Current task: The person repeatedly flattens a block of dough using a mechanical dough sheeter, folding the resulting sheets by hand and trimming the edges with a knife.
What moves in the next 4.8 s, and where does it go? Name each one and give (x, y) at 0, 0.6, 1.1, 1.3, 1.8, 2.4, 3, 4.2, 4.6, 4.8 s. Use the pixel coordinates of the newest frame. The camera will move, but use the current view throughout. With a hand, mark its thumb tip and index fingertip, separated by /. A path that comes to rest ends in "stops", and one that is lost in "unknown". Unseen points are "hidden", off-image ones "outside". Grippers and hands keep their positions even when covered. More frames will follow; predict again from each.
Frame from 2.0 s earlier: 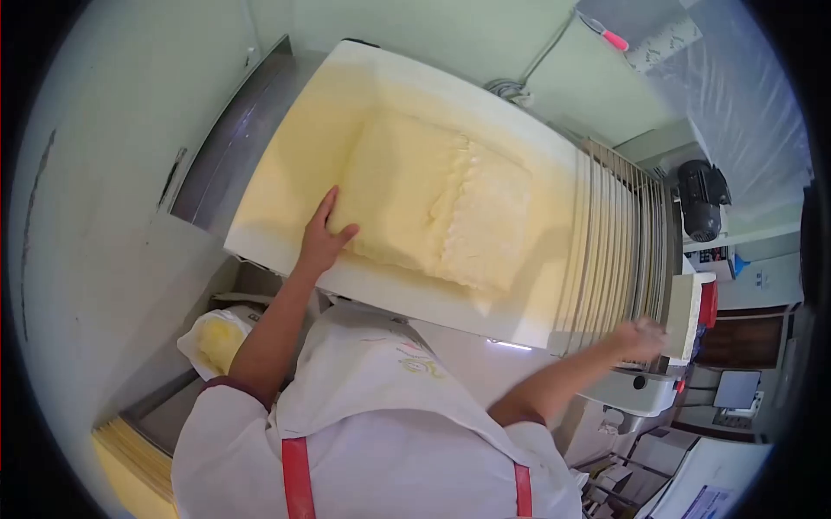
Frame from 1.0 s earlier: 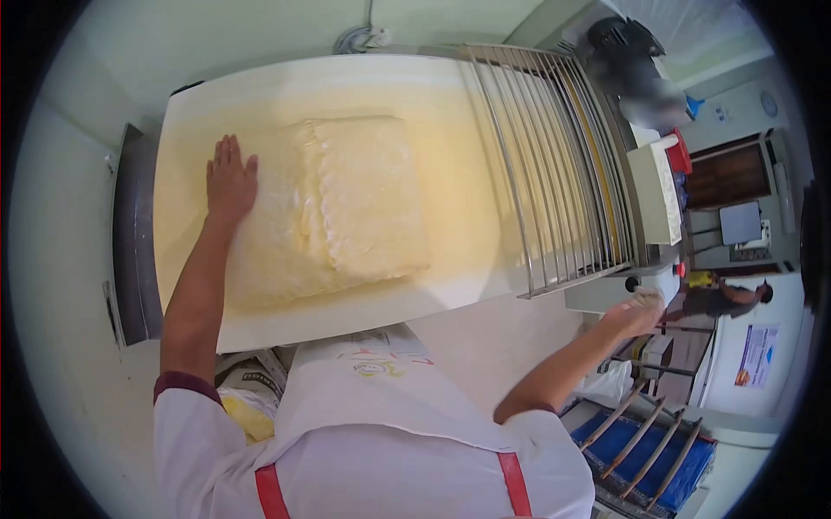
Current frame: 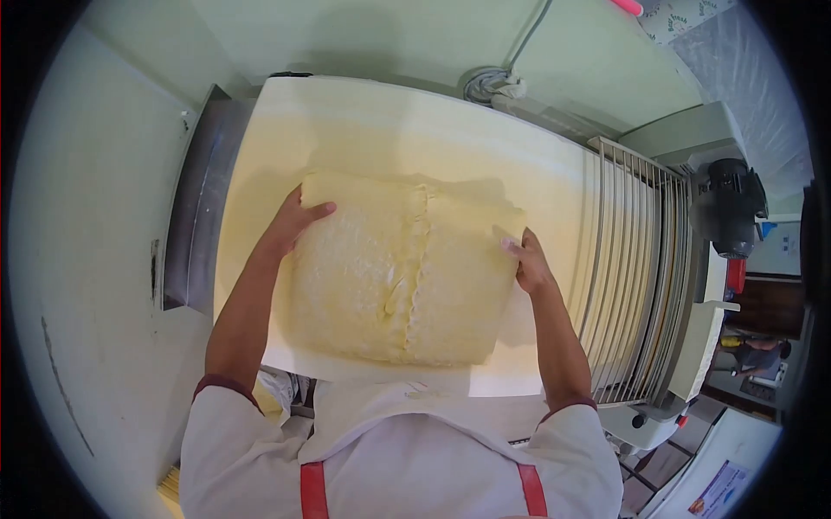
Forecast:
pale yellow dough: (405, 269) (473, 260) (480, 260) (485, 260) (484, 260) (478, 261) (472, 262) (482, 258) stops
left hand: (334, 204)/(331, 185) (538, 180)/(543, 158) (460, 149)/(449, 155) (493, 157)/(476, 153) (454, 168)/(438, 145) (452, 171)/(433, 141) (457, 175)/(437, 142) (449, 330)/(431, 305) (446, 337)/(435, 306) (442, 341)/(431, 312)
right hand: (507, 243)/(500, 228) (545, 295)/(520, 270) (575, 196)/(568, 202) (569, 196)/(568, 197) (534, 179)/(563, 152) (487, 154)/(517, 126) (515, 161)/(541, 137) (532, 320)/(569, 298) (506, 308)/(543, 283) (476, 303)/(517, 274)

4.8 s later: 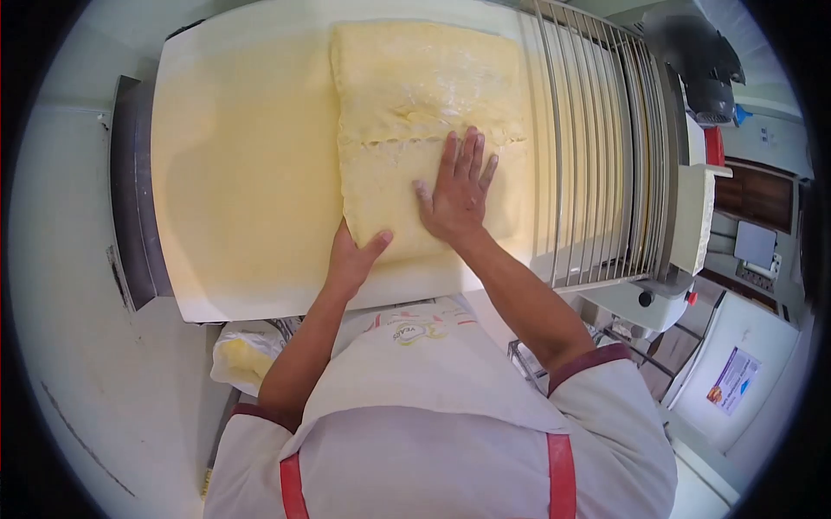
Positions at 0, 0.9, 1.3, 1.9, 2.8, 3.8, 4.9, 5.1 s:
pale yellow dough: (428, 139) (431, 140) (429, 138) (427, 139) (431, 138) (425, 139) (496, 157) (538, 171)
left hand: (390, 233)/(372, 205) (357, 248)/(352, 228) (427, 115)/(419, 69) (478, 122)/(472, 81) (511, 147)/(511, 109) (447, 138)/(439, 99) (463, 180)/(441, 144) (533, 209)/(523, 176)
right hand: (418, 182)/(458, 137) (355, 192)/(384, 137) (347, 92)/(373, 44) (421, 84)/(441, 43) (477, 114)/(492, 71) (380, 113)/(397, 59) (717, 308)/(720, 289) (713, 275)/(707, 261)

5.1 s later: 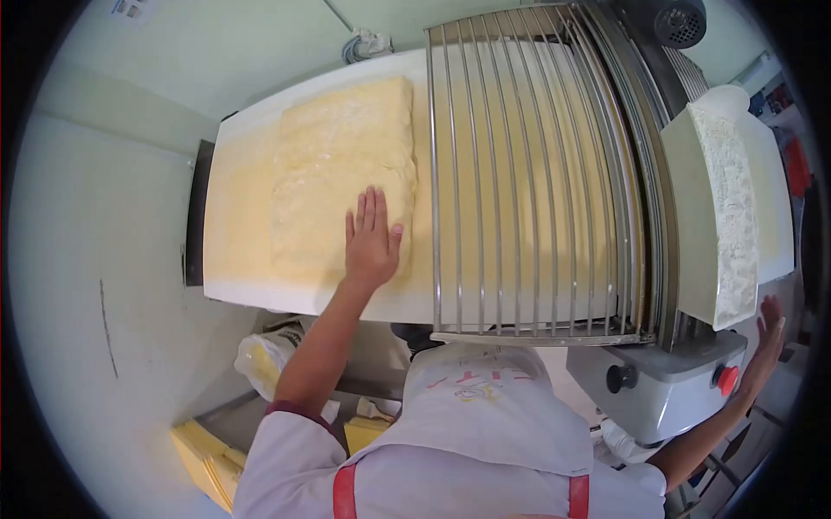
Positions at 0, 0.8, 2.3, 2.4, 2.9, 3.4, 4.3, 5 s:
pale yellow dough: (344, 179) (775, 332) stops
grey sheeter adjustment lever: hidden (648, 418) (656, 440) (653, 440) (652, 436) (649, 432) (649, 437) (644, 429)
left hand: (394, 228)/(374, 194) (539, 441)/(533, 428) (662, 434)/(663, 426) (662, 433)/(662, 427) (665, 436)/(665, 427) (660, 434)/(655, 425) (657, 429)/(654, 424) (655, 430)/(643, 423)
right hand: (782, 325)/(773, 302) (748, 325)/(729, 317) (681, 439)/(674, 449) (661, 446)/(649, 450) (598, 421)/(605, 391) (595, 419)/(590, 387) (741, 374)/(742, 355) (747, 342)/(726, 326)

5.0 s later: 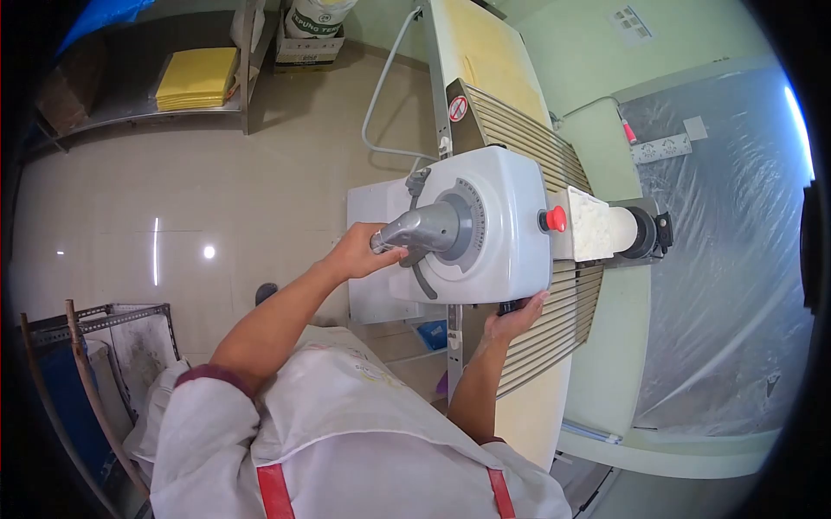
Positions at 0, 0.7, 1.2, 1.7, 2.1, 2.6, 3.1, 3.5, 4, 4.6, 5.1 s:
pale yellow dough: (496, 71) (496, 71) (496, 71) (496, 71) (496, 71) (496, 71) (496, 71) (528, 331) (527, 294) (519, 71) (519, 71)
grey sheeter adjustment lever: (413, 230) (411, 221) (405, 223) (409, 230) (414, 230) (409, 221) (393, 203) (358, 195) (376, 202) (408, 212) (408, 226)
left hand: (404, 254)/(396, 245) (417, 245)/(404, 241) (416, 245)/(401, 242) (405, 255)/(395, 251) (407, 253)/(396, 246) (398, 242)/(393, 231) (417, 224)/(395, 198) (389, 201)/(370, 173) (399, 212)/(379, 192) (428, 235)/(400, 218) (403, 248)/(389, 236)
right hand: (549, 295)/(535, 275) (511, 271)/(543, 245) (509, 220)/(527, 189) (481, 133)/(488, 143) (479, 137)/(487, 148) (484, 129)/(491, 129) (525, 429)/(533, 430) (518, 389)/(532, 389) (498, 356)/(517, 337) (527, 325)/(537, 314) (542, 300)/(530, 284)

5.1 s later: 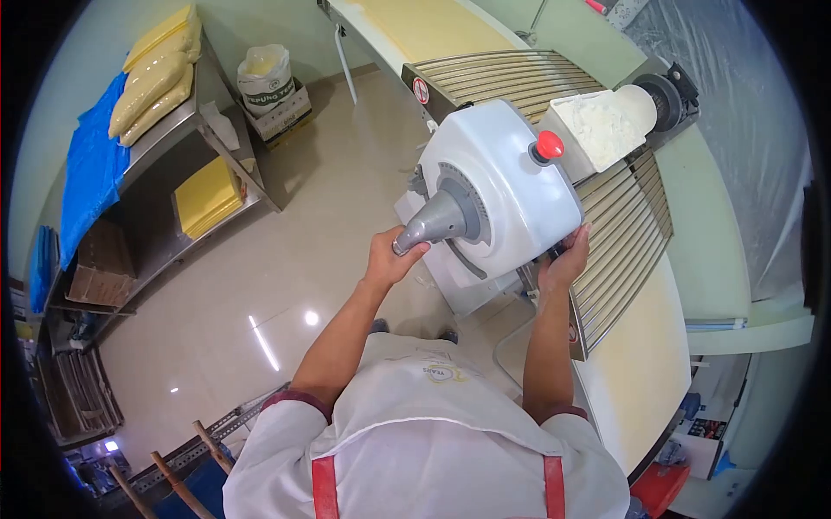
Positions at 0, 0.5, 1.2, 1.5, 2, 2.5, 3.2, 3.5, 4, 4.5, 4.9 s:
pale yellow dough: (435, 32) (435, 32) (435, 32) (435, 32) (435, 32) (435, 32) (435, 32) (435, 32) (435, 32) (435, 32) (663, 386)
left hand: (429, 249)/(414, 244) (426, 247)/(410, 238) (424, 244)/(408, 241) (424, 247)/(409, 239) (423, 248)/(409, 239) (483, 116)/(463, 100) (429, 67)/(412, 66) (416, 70)/(412, 63) (409, 73)/(417, 65) (422, 72)/(411, 68) (429, 80)/(420, 76)
right hand: (589, 227)/(569, 217) (589, 228)/(570, 215) (563, 189)/(576, 156) (586, 226)/(592, 207) (605, 108)/(612, 107) (683, 199)/(676, 208) (655, 421)/(651, 414) (649, 423)/(650, 416) (647, 429)/(647, 422) (642, 314)/(657, 316) (626, 391)/(641, 398)

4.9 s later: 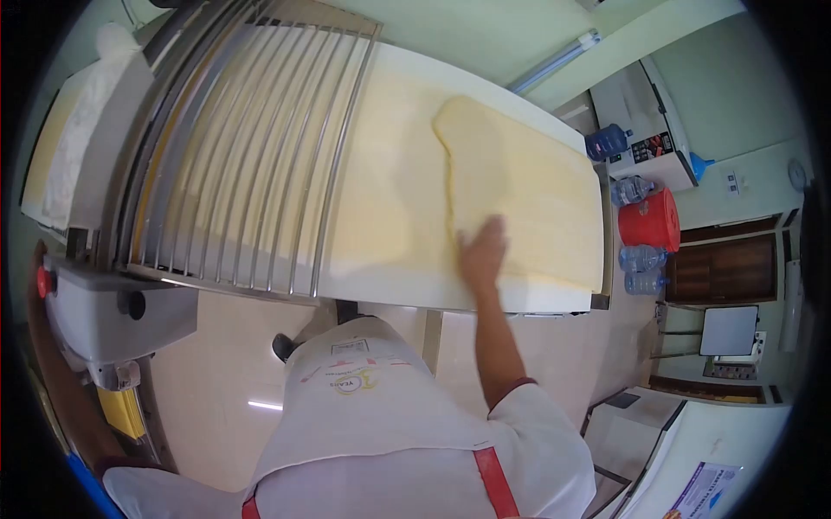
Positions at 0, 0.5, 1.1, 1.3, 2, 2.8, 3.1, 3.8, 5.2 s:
pale yellow dough: (522, 195) (482, 219) (413, 246) (406, 245) (175, 384) (175, 384) (90, 146) (66, 132) (64, 136)
grey sheeter adjustment lever: (114, 375) (114, 375) (111, 355) (111, 354) (114, 354) (133, 381) (133, 381) (133, 381) hidden
left hand: (50, 241)/(50, 239) (57, 342)/(62, 327) (122, 368)/(118, 368) (121, 368)/(118, 369) (124, 373)/(119, 368) (41, 223)/(42, 216) (71, 169)/(70, 142) (52, 142)/(54, 142) (80, 121)/(88, 91)
right hand: (476, 236)/(509, 224) (468, 257)/(498, 252) (388, 255)/(418, 237) (376, 258)/(403, 236) (118, 308)/(118, 270) (86, 326)/(104, 292) unknown

